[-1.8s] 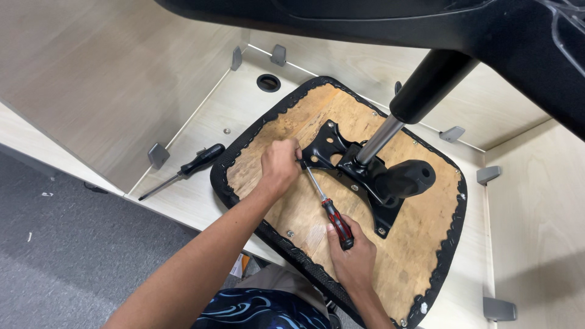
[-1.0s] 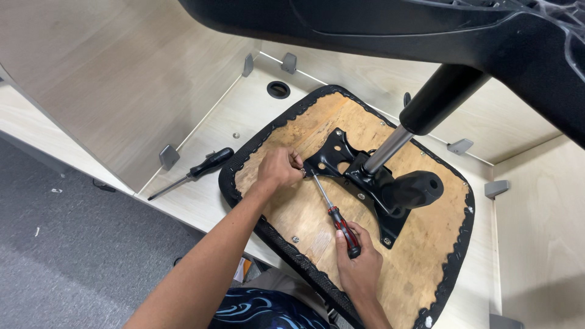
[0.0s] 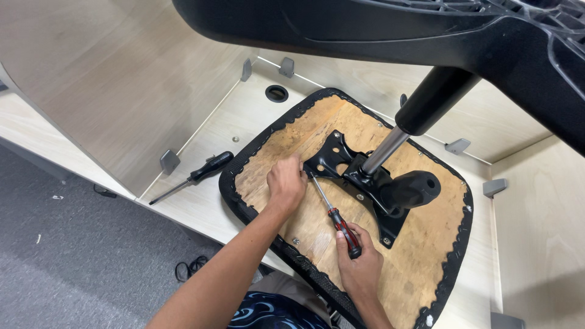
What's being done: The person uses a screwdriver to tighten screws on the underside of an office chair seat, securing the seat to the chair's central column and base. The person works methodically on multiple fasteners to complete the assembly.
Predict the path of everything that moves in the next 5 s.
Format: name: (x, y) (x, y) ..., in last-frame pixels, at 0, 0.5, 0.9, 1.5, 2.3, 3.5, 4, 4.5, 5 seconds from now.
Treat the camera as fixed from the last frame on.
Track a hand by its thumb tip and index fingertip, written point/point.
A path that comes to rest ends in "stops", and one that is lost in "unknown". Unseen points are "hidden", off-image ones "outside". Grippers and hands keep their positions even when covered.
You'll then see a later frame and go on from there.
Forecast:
red and black screwdriver: (337, 218) (337, 218) (338, 216) (349, 186) (337, 173) (326, 159) (328, 158) (334, 152) (322, 146)
left hand: (298, 174)/(296, 171) (300, 182)/(302, 169) (299, 181)/(298, 177) (294, 179)/(301, 170) (285, 181)/(291, 168) (290, 177)/(295, 169) (291, 179)/(297, 170) (294, 178)/(300, 167) (302, 176)/(300, 161)
right hand: (339, 233)/(348, 226) (339, 233)/(348, 225) (341, 232)/(350, 223) (351, 194)/(370, 175) (344, 170)/(357, 154) (329, 154)/(335, 133) (329, 158)/(348, 141) (322, 152)/(348, 139) (323, 142)/(340, 124)

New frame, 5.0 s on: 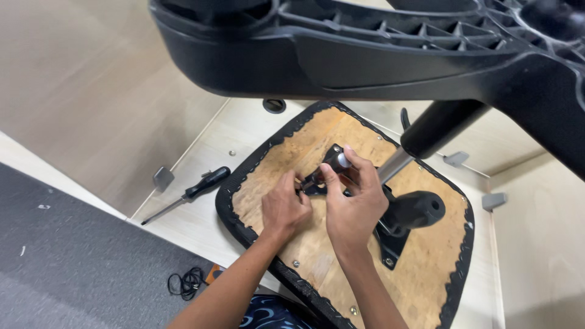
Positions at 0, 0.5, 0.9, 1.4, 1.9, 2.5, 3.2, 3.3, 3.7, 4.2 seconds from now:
red and black screwdriver: (325, 170) (319, 167) (317, 166) (309, 167) (323, 166) (326, 171) (324, 167) stops
left hand: (303, 194)/(300, 179) (308, 186)/(303, 182) (305, 185)/(299, 176) (303, 184)/(298, 168) (304, 183)/(301, 178) (306, 185)/(300, 180) (308, 185)/(301, 179) (309, 185)/(301, 180) stops
right hand: (326, 165)/(344, 147) (311, 167)/(328, 147) (305, 168)/(329, 147) (317, 167)/(316, 141) (334, 167)/(336, 143) (329, 161)/(349, 135) (321, 159)/(338, 142) (331, 161)/(337, 140) (336, 155)/(337, 132) (346, 159)/(330, 139)

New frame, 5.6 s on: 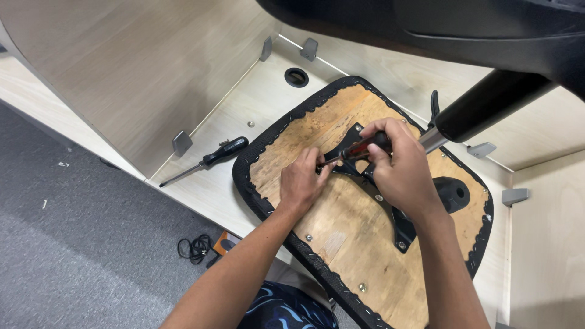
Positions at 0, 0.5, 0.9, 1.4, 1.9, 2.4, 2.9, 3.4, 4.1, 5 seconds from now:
red and black screwdriver: (355, 150) (353, 167) (349, 172) (352, 166) (348, 169) (347, 168) (345, 177) (347, 181) (348, 197) (344, 204)
left hand: (332, 167)/(320, 164) (326, 171)/(318, 166) (326, 179)/(315, 164) (328, 181)/(314, 161) (330, 182)/(310, 162) (330, 184)/(311, 166) (329, 185)/(312, 165) (328, 184)/(308, 169) (322, 182)/(310, 169) (321, 176)/(309, 168)
right hand: (371, 146)/(365, 136) (358, 168)/(355, 146) (357, 165)/(369, 165) (357, 171)/(353, 158) (354, 162)/(360, 172) (355, 164)/(355, 160) (353, 173)/(356, 171) (355, 188)/(350, 185) (356, 197)/(343, 197) (359, 207)/(340, 211)

